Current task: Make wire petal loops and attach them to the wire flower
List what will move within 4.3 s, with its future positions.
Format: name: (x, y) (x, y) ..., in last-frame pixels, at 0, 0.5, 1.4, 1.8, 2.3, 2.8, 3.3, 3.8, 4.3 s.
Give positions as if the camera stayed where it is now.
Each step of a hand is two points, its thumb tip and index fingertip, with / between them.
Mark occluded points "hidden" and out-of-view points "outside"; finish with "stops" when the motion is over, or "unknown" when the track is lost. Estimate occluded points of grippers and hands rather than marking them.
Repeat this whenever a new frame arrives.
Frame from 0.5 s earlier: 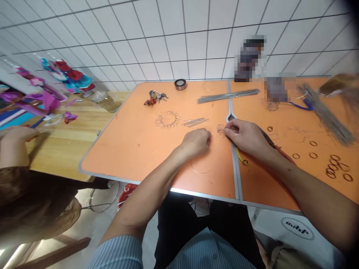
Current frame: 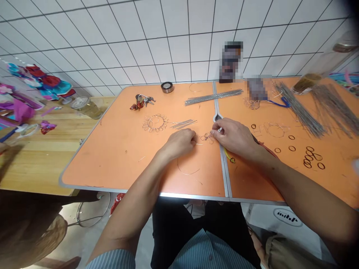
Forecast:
wire flower: (252, 103) (252, 103) (260, 101) (245, 87) (213, 44) (224, 22) outside outside outside
left hand: (190, 143)/(192, 147) (189, 145)/(191, 148) (191, 139)/(191, 141) (201, 120)/(199, 120) (200, 40)/(193, 52) (199, 45)/(198, 31) (202, 26)/(196, 15) (220, 14)/(205, 21) outside/(203, 31)
right hand: (214, 131)/(215, 133) (286, 88)/(293, 82) (264, 96)/(268, 97) (251, 85)/(257, 88) (229, 53)/(234, 58) (236, 35)/(242, 42) (243, 21)/(241, 38) (254, 21)/(255, 24) (254, 24)/(257, 25)

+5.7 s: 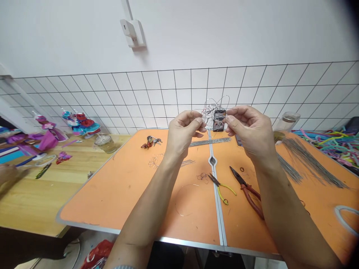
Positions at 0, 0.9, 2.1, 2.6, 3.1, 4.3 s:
wire flower: (215, 113) (214, 110) (215, 112) (213, 116) (215, 115) (225, 115)
left hand: (205, 118)/(200, 117) (203, 116)/(198, 115) (203, 115)/(198, 115) (201, 110)/(198, 115) (194, 104)/(192, 110) (214, 126)/(214, 125)
right hand: (224, 117)/(226, 114) (226, 117)/(226, 113) (218, 129)/(215, 115) (210, 130)/(214, 123) (214, 126)/(220, 122) (222, 117)/(231, 123)

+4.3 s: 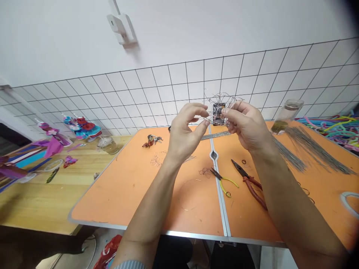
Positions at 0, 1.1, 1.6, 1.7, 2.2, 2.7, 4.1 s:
wire flower: (223, 107) (208, 109) (209, 113) (209, 112) (209, 119) (211, 119) (206, 115)
left hand: (211, 120)/(211, 119) (197, 114)/(195, 114) (201, 117)/(198, 109) (202, 116)/(199, 110) (200, 110)/(198, 117) (201, 110)/(198, 117) (193, 107)/(192, 115)
right hand: (219, 109)/(229, 115) (219, 114)/(222, 107) (219, 116)/(221, 107) (219, 116)/(220, 108) (221, 114)/(221, 115) (222, 112)/(222, 113) (221, 115)/(218, 111)

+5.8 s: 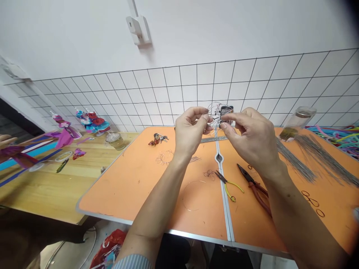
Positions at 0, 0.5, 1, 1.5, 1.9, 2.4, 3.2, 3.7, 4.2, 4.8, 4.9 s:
wire flower: (219, 117) (215, 115) (216, 114) (214, 114) (216, 114) (218, 115) (220, 113) (213, 107) (214, 106) stops
left hand: (211, 114)/(207, 112) (207, 111)/(203, 111) (207, 111)/(203, 111) (204, 112)/(202, 111) (205, 113)/(205, 112) (213, 115)/(208, 113) (215, 115)/(210, 112) (209, 109)/(203, 107) (211, 108)/(204, 106) stops
right hand: (226, 124)/(221, 120) (225, 125)/(220, 125) (226, 123)/(223, 124) (225, 124)/(218, 118) (225, 128)/(218, 117) (226, 129)/(222, 121) (229, 123)/(221, 121) (224, 123)/(221, 123) (220, 122)/(230, 117) (221, 119)/(224, 114) (220, 119)/(223, 114)

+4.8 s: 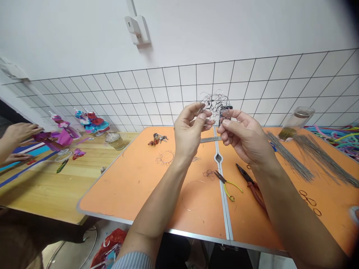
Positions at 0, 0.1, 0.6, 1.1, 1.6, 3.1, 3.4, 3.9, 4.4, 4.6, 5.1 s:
wire flower: (215, 107) (215, 106) (215, 107) (224, 105) (222, 107) stops
left hand: (211, 109)/(204, 106) (210, 108)/(204, 105) (211, 109)/(204, 106) (223, 117)/(211, 121) (227, 121)/(215, 122) (217, 115)/(210, 117) (215, 117)/(209, 117) (214, 115)/(209, 115) (213, 115)/(210, 114) stops
right hand: (220, 120)/(223, 115) (219, 121)/(222, 115) (220, 120)/(222, 120) (229, 115)/(232, 118) (226, 117)/(230, 117) (228, 116)/(230, 117) stops

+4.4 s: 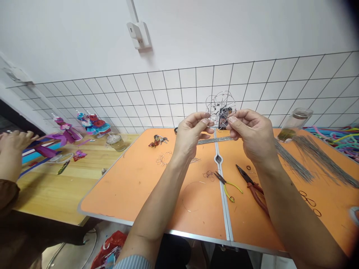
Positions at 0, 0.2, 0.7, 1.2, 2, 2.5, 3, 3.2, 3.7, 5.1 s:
wire flower: (220, 109) (220, 109) (220, 109) (220, 108) (220, 109) (220, 112) (218, 110) (218, 110) (218, 111) (213, 115)
left hand: (212, 117)/(209, 116) (211, 118)/(209, 116) (211, 119)/(209, 117) (211, 117)/(211, 117) (209, 118)/(211, 117) (210, 117)/(210, 118) (204, 117)/(206, 116) (209, 118)/(206, 116) (212, 117)/(206, 119) (202, 113)/(201, 115)
right hand: (227, 117)/(229, 119) (228, 117)/(228, 119) (227, 118)/(228, 119) (228, 118)/(229, 119) (227, 119)/(229, 120) (225, 119)/(228, 120) (225, 119)/(227, 121) (223, 118)/(227, 120) (223, 118)/(226, 120) (218, 124)/(221, 124)

